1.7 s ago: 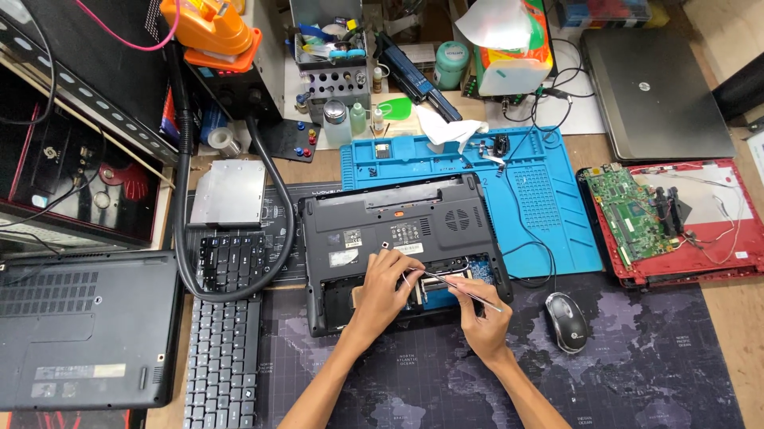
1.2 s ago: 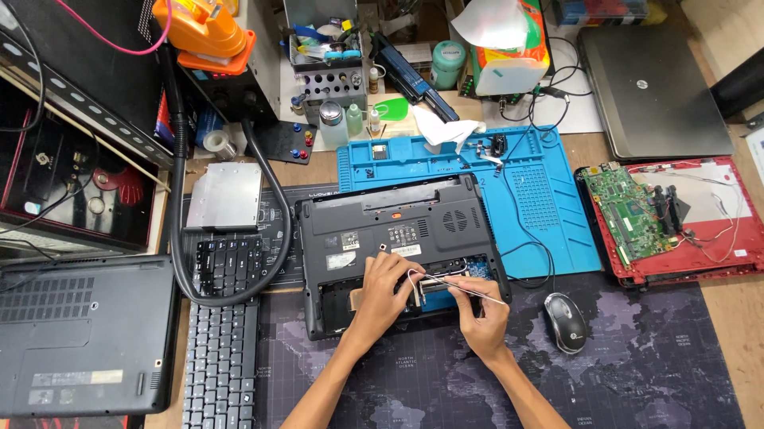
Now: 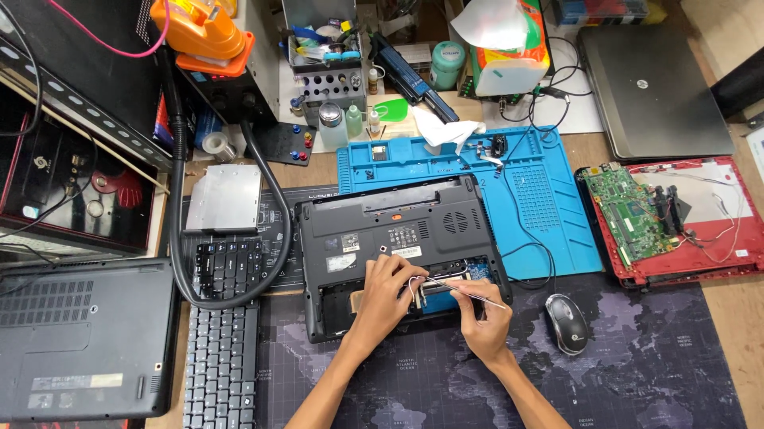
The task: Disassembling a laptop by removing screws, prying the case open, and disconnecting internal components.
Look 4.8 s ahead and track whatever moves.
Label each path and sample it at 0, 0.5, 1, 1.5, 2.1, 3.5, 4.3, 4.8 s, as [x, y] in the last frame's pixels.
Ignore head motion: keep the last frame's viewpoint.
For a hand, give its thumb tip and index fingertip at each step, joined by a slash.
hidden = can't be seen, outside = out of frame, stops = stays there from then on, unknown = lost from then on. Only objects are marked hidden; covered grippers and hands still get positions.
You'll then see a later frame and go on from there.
metal tweezers: [468, 293] [474, 293] [473, 292] [459, 243] [458, 248] [458, 248] [458, 242] [506, 265]
right hand: [456, 293]/[459, 290] [459, 291]/[464, 289] [459, 292]/[464, 288] [462, 268]/[460, 250] [407, 381]/[412, 388] outside [464, 258]/[465, 244] [505, 269]/[525, 257]

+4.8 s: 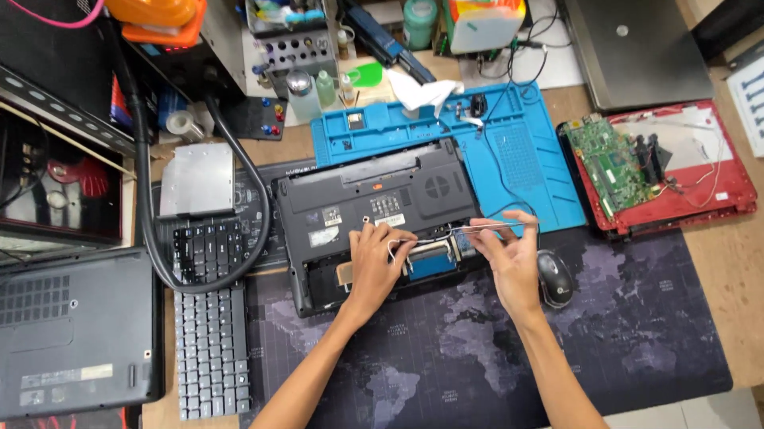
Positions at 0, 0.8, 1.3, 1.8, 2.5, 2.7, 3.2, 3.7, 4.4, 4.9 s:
metal tweezers: [487, 226] [470, 243] [474, 252] [480, 252] [490, 247] [493, 246] [492, 248] [491, 250] [495, 248] [504, 242]
white antenna wire: [396, 244] [394, 242] [402, 244] [431, 241] [416, 241] [410, 245] [416, 246] [414, 246] [424, 236] [415, 231]
left hand: [414, 242]/[414, 242] [414, 237]/[416, 237] [420, 242]/[419, 237] [430, 238]/[433, 234] [427, 238]/[433, 230] [431, 240]/[433, 232] [430, 236]/[427, 234] [429, 240]/[427, 234] [421, 229]/[427, 232] [434, 226]/[431, 227]
right hand: [486, 231]/[506, 217] [455, 246]/[452, 238] [455, 249]/[455, 243] [459, 249]/[462, 245] [472, 247]/[478, 239] [472, 247]/[476, 238] [469, 247]/[475, 239] [470, 247]/[475, 240] [471, 245]/[477, 238] [486, 236]/[491, 234]

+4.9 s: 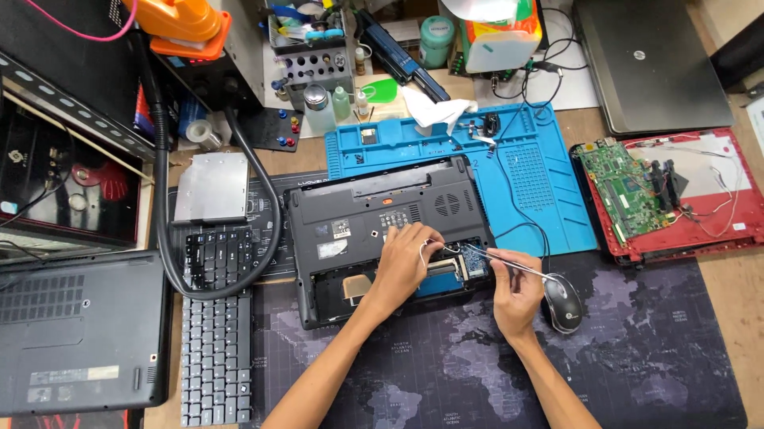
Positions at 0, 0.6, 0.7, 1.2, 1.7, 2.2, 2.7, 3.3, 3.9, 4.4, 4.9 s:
metal tweezers: [513, 265] [507, 266] [505, 265] [508, 266] [500, 268] [498, 266] [492, 268] [497, 276] [512, 267] [524, 276] [495, 249]
white antenna wire: [424, 249] [422, 245] [422, 245] [451, 208] [466, 206] [442, 204] [440, 205] [434, 237] [418, 244] [414, 264] [414, 264]
left hand: [443, 245]/[440, 246] [446, 241]/[442, 244] [447, 240]/[442, 244] [451, 243]/[450, 235] [448, 242]/[454, 231] [451, 244]/[455, 235] [447, 241]/[453, 232] [424, 227]/[433, 233] [387, 235]/[390, 233] [323, 227]/[331, 230] [291, 212]/[296, 185]
right hand: [495, 257]/[501, 256] [488, 259]/[494, 260] [486, 259]/[492, 261] [487, 258]/[492, 260] [484, 263]/[485, 258] [486, 263]/[489, 258] [482, 268]/[483, 260] [485, 270]/[479, 269] [496, 258]/[502, 262] [514, 272]/[520, 272] [501, 260]/[494, 247]

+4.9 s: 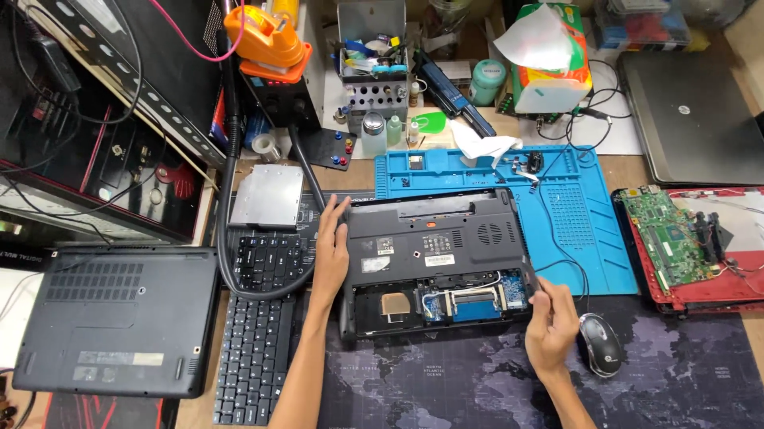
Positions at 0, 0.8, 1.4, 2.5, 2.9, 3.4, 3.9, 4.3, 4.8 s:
metal tweezers: [535, 281] [419, 200] [388, 111] [381, 99] hidden hidden hidden hidden hidden
left hand: [342, 225]/[349, 200] [331, 231]/[349, 205] [330, 233]/[349, 208] [332, 231]/[349, 207] [332, 231]/[350, 208] [332, 236]/[353, 210] [352, 223]/[360, 210] [407, 212]/[409, 198] [415, 201]/[416, 190]
right hand: [541, 293]/[534, 280] [431, 200]/[422, 193] [382, 113]/[391, 112] [378, 100]/[386, 94] [379, 117]/[381, 89] [431, 244]/[435, 226] [447, 350]/[433, 360] [460, 337]/[440, 330] [454, 341]/[441, 330]

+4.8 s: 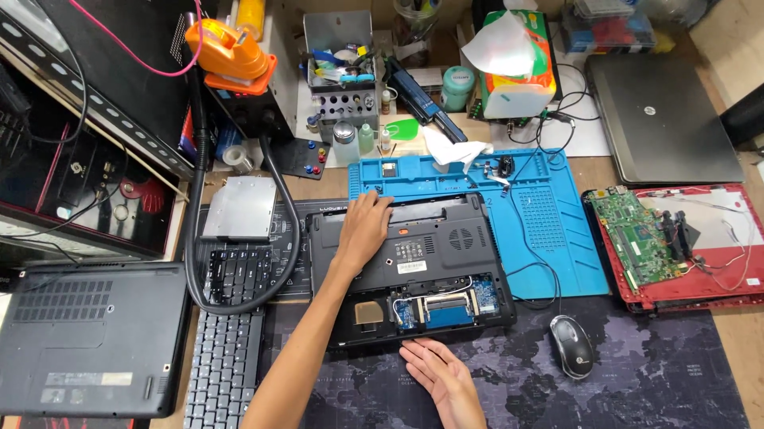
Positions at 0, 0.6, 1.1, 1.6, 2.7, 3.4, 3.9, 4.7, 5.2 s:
black laptop being disassembled: [411, 271] [413, 271] [430, 263] [432, 247] [425, 243] [418, 267] [423, 256] [406, 272] [407, 282]
left hand: [390, 209]/[391, 198] [391, 209]/[392, 200] [344, 238]/[352, 231] [371, 312]/[371, 303] [330, 301]/[335, 291] [383, 259]/[396, 250] [383, 261]/[397, 241] [397, 363]/[391, 349] [393, 395]/[386, 387]
right hand: [429, 350]/[418, 338] [422, 348]/[411, 339] [490, 304]/[507, 293] [478, 201]/[474, 187] [389, 222]/[398, 200] [462, 273]/[436, 247] [465, 241]/[445, 222] [460, 166]/[462, 168] [457, 164]/[460, 162]

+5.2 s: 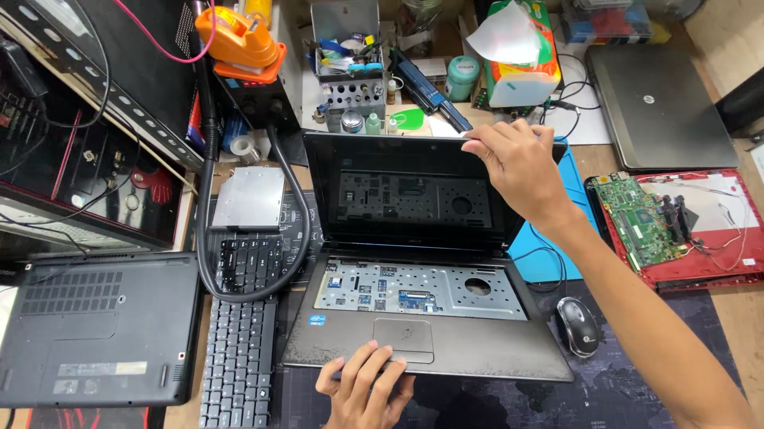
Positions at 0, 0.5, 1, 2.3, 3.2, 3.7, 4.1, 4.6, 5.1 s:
black laptop being disassembled: [420, 262] [415, 262] [422, 257] [425, 277] [412, 255] [407, 241] [406, 239] [409, 243] [416, 258]
metal tweezers: hidden hidden hidden hidden hidden hidden hidden [380, 66] [405, 133]
left hand: [408, 371]/[401, 363] [409, 375]/[404, 372] [394, 359]/[413, 358] [416, 304]/[414, 289] [436, 234]/[400, 243] [436, 232]/[397, 245] [437, 231]/[397, 243] [435, 231]/[397, 241] [421, 236]/[401, 207]
right hand: [467, 146]/[469, 145] [479, 156]/[492, 118] [539, 167]/[553, 152] [499, 216]/[503, 197] [436, 133]/[430, 116] [365, 132]/[349, 127] [354, 122]/[361, 121] [366, 108]/[365, 109] [442, 183]/[429, 148]

